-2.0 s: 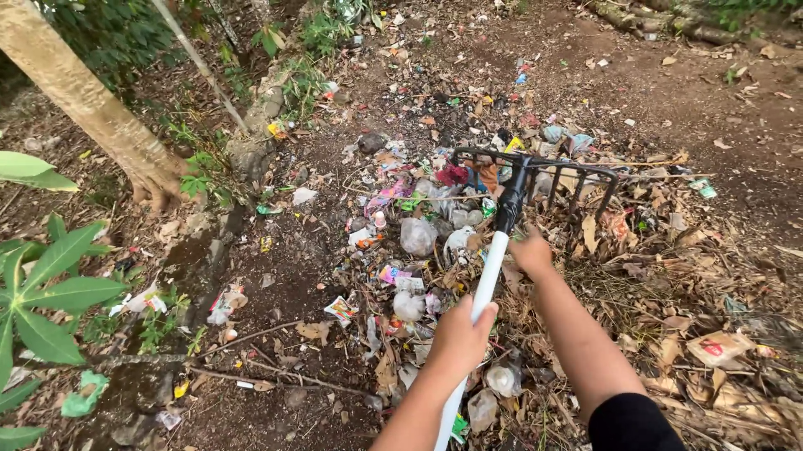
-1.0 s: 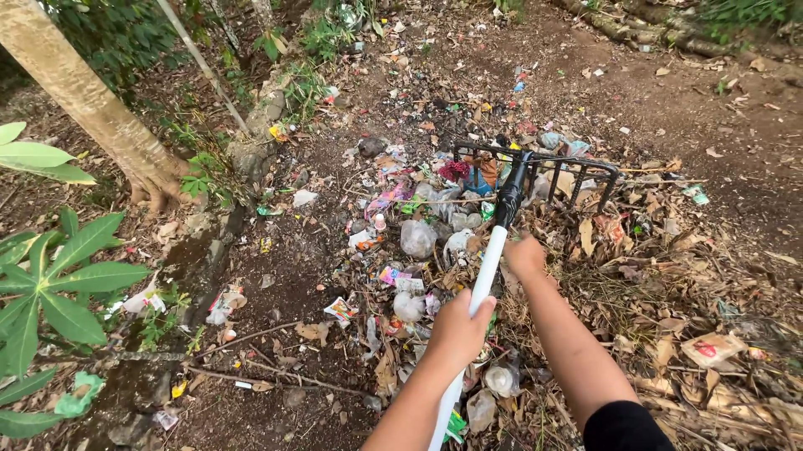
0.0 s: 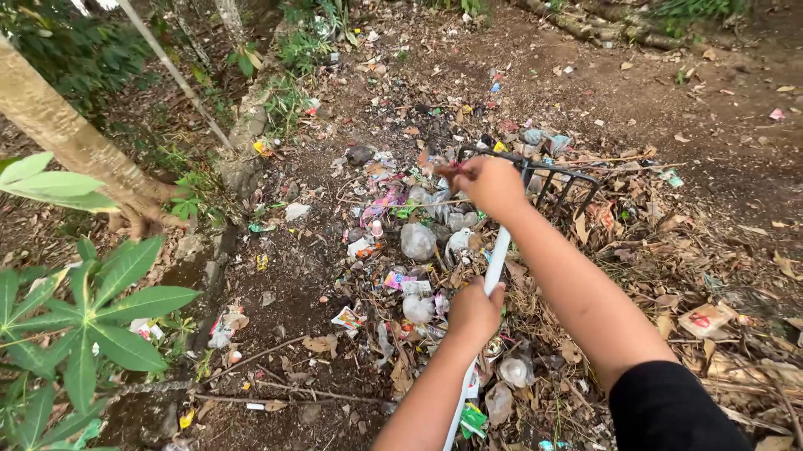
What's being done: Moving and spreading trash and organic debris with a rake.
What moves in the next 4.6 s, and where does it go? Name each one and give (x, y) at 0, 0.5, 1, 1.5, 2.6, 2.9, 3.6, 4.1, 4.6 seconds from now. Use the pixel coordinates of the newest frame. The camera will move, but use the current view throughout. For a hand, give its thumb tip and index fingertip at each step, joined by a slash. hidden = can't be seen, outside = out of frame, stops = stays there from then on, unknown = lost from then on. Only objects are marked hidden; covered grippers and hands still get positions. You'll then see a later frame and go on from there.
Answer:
rake with white handle: (501, 247) (490, 240) (612, 384) outside outside outside outside outside outside
dark red scrap: (450, 164) (444, 159) (631, 277) outside outside outside outside outside outside
left hand: (500, 286)/(487, 291) (484, 289)/(469, 287) (573, 435)/(561, 435) outside outside outside outside outside outside
right hand: (462, 179)/(466, 175) (541, 263)/(529, 269) (651, 355)/(633, 353) outside outside outside outside outside outside

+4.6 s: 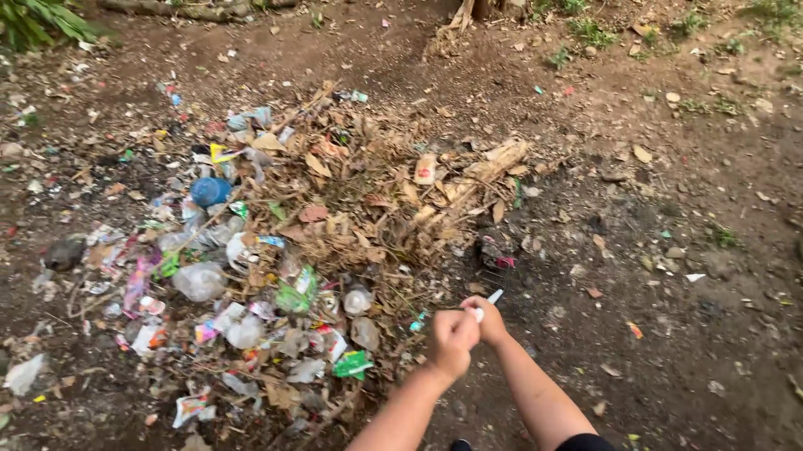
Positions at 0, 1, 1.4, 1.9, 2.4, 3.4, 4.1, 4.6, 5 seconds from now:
rake with white handle: (492, 299) (177, 335) (205, 343) (426, 299) (538, 223) (406, 236) (141, 327) (183, 344) (366, 293)
dark red scrap: (504, 262) (221, 221) (246, 264) (478, 291) (587, 197) (445, 202) (204, 260) (232, 291) (303, 258)
blue and green plastic bag: hidden hidden hidden hidden hidden hidden (246, 352) (311, 335) (353, 323)
left hand: (469, 313)/(465, 340) outside outside (335, 258)/(331, 283) (495, 181)/(487, 197) (363, 201)/(358, 227) outside outside (233, 314)/(252, 343)
right hand: (459, 311)/(460, 307) (255, 260)/(259, 265) (273, 290)/(271, 285) (449, 304)/(446, 293) (547, 249)/(542, 239) (408, 249)/(408, 249) (206, 288)/(205, 290) (236, 313)/(230, 311) (394, 277)/(386, 275)

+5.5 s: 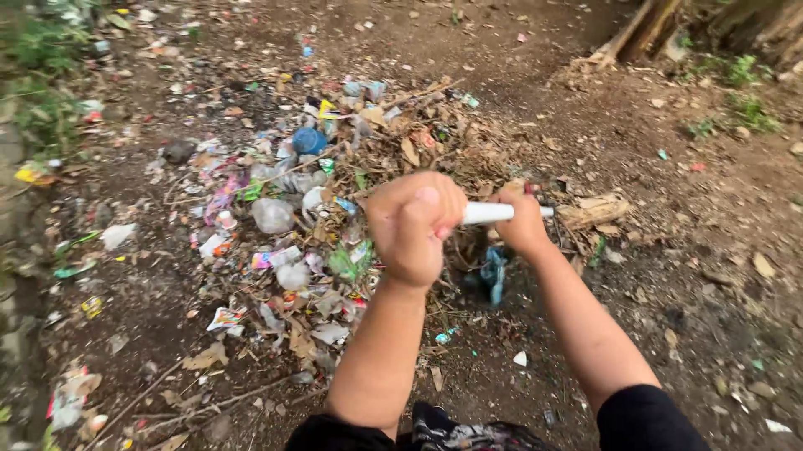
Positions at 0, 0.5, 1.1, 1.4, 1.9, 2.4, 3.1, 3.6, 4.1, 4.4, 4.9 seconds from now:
rake with white handle: (492, 213) (341, 149) (377, 215) (394, 231) (469, 277) (602, 369) (531, 341) (420, 273) (427, 296) (491, 400) outside
dark red scrap: (529, 188) (371, 61) (432, 172) (446, 208) (525, 286) (658, 363) (599, 350) hidden hidden hidden outside
blue and green plastic bag: (493, 272) (443, 163) (422, 166) stops
left hand: (428, 193)/(433, 229) (171, 243)/(216, 270) (305, 205)/(312, 234) (303, 194)/(308, 221) (427, 231)/(419, 251) (587, 311)/(568, 328) (521, 278)/(509, 291) (413, 220)/(401, 242) (373, 200)/(369, 232) (476, 303)/(449, 330) outside
right hand: (496, 211)/(492, 209) (353, 135)/(353, 139) (388, 215)/(382, 214) (403, 242)/(399, 236) (477, 292)/(474, 292) (586, 384)/(581, 380) (511, 364)/(507, 358) (409, 286)/(408, 281) (436, 321)/(431, 318) (492, 419)/(489, 416) outside

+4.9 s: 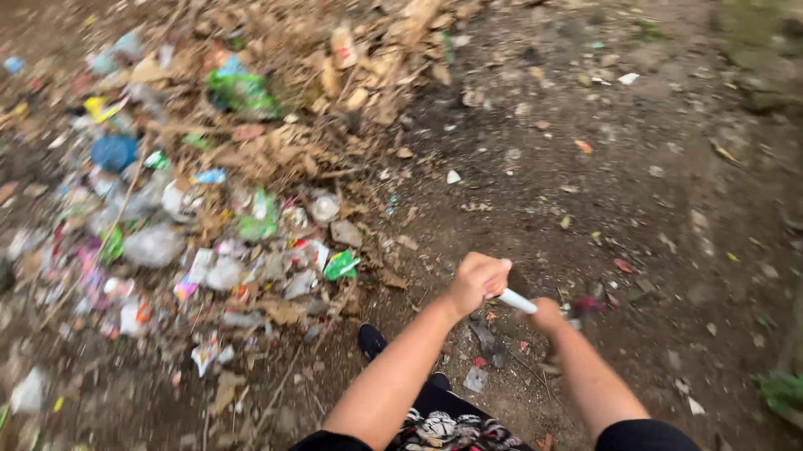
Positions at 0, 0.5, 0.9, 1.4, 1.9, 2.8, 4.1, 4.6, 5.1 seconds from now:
rake with white handle: (522, 303) (464, 256) (456, 248) (544, 332) (490, 315) (191, 272) outside outside outside
dark red scrap: (587, 306) (491, 239) (541, 281) (600, 330) (567, 323) hidden hidden outside outside
left hand: (506, 258)/(490, 284) (484, 223)/(465, 258) (479, 197)/(451, 240) (510, 303)/(508, 327) (457, 286)/(450, 302) outside outside outside outside
right hand: (518, 315)/(523, 312) (440, 260)/(438, 265) (439, 248)/(436, 255) (533, 332)/(538, 319) (484, 312)/(482, 309) (265, 247)/(261, 254) outside outside outside

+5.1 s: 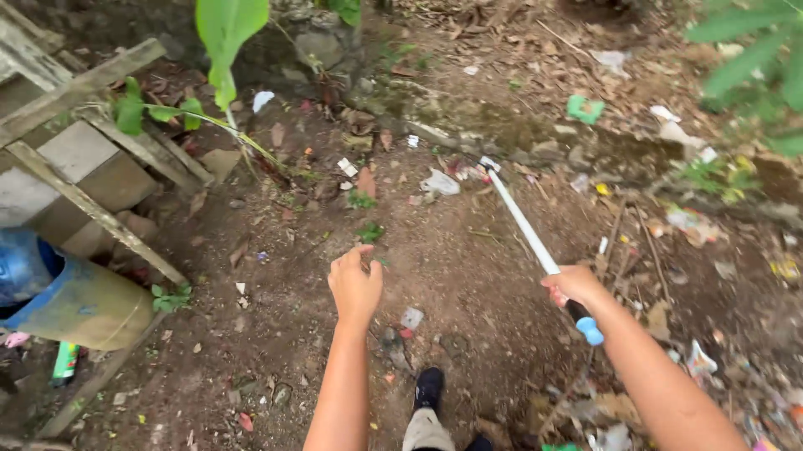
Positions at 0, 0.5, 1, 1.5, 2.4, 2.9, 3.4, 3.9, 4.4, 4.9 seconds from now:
rake with white handle: (532, 238) (451, 192) (440, 204) (465, 257) (513, 343) (516, 241) (496, 210) (500, 219) (512, 282) (527, 295)
dark red scrap: (453, 184) (372, 140) (370, 186) (368, 229) (414, 277) (414, 172) (444, 147) (443, 166) (437, 228) (426, 227)
crumpled grey-white plastic wrapper: (440, 184) (440, 184) (440, 184) (440, 184) (440, 184) (440, 184) (440, 184) (435, 169) (418, 185) (418, 185)
broad reddish-brown leaf: (366, 183) (366, 183) (379, 212) (392, 242) (434, 294) (432, 181) (457, 167) (455, 186) (450, 243) (439, 234)
left hand: (375, 262)/(369, 247) (354, 235)/(350, 222) (347, 240)/(340, 226) (356, 267)/(351, 252) (357, 352)/(354, 335) (401, 240)/(398, 225) (385, 236)/(381, 224) (415, 235)/(412, 223) (416, 263)/(414, 247) (412, 267)/(410, 251)
right hand: (538, 281)/(546, 282) (475, 233)/(474, 214) (487, 244)/(479, 226) (525, 298)/(515, 277) (549, 400)/(556, 412) (547, 291)/(552, 270) (508, 249)/(509, 231) (526, 267)/(524, 249) (555, 335)/(547, 313) (564, 355)/(562, 327)

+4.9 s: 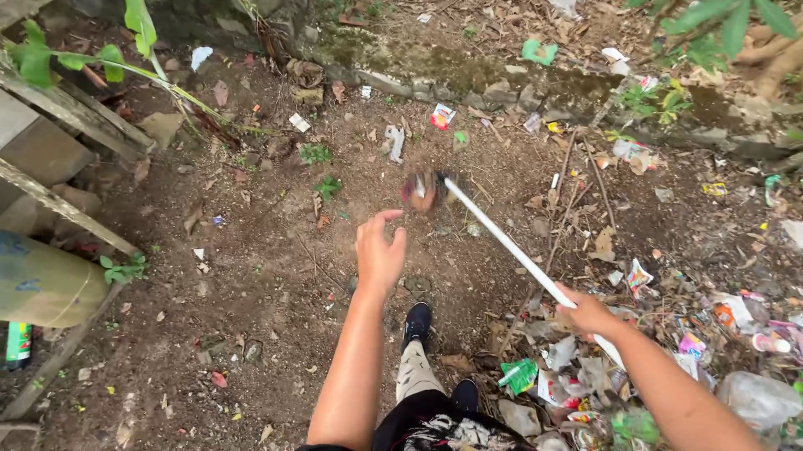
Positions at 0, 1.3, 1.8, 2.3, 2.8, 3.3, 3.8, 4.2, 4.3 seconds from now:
rake with white handle: (517, 253) (467, 167) (474, 159) (487, 159) (461, 169) (490, 205) (537, 272) (582, 337) (595, 375)
dark red scrap: (409, 190) (407, 116) (423, 93) (427, 108) (405, 118) (420, 154) (451, 219) (483, 272) (496, 295)
crumpled grey-white plastic wrapper: (395, 142) (416, 115) (408, 106) (408, 106) (397, 121) (416, 163) (458, 250) (494, 322) (504, 354)
broad reddish-brown leaf: (423, 197) (423, 128) (436, 104) (444, 117) (414, 131) (433, 170) (466, 236) (498, 293) (508, 320)
red and white snack wrapper: (442, 116) (442, 116) (442, 116) (484, 110) (472, 125) stops
left hand: (401, 231)/(397, 214) (393, 178)/(388, 164) (364, 209)/(359, 195) (375, 206)/(372, 193) (376, 207)/(373, 194) (387, 222)/(384, 206) (438, 269)/(435, 251) (444, 303)/(445, 282) (452, 312)/(455, 291)
right hand: (556, 310)/(553, 282) (489, 217)/(490, 193) (477, 185)/(476, 182) (501, 198)/(505, 182) (486, 218)/(487, 202) (525, 255)/(522, 234) (586, 329)/(581, 304) (639, 408)/(632, 378) outside/(643, 418)

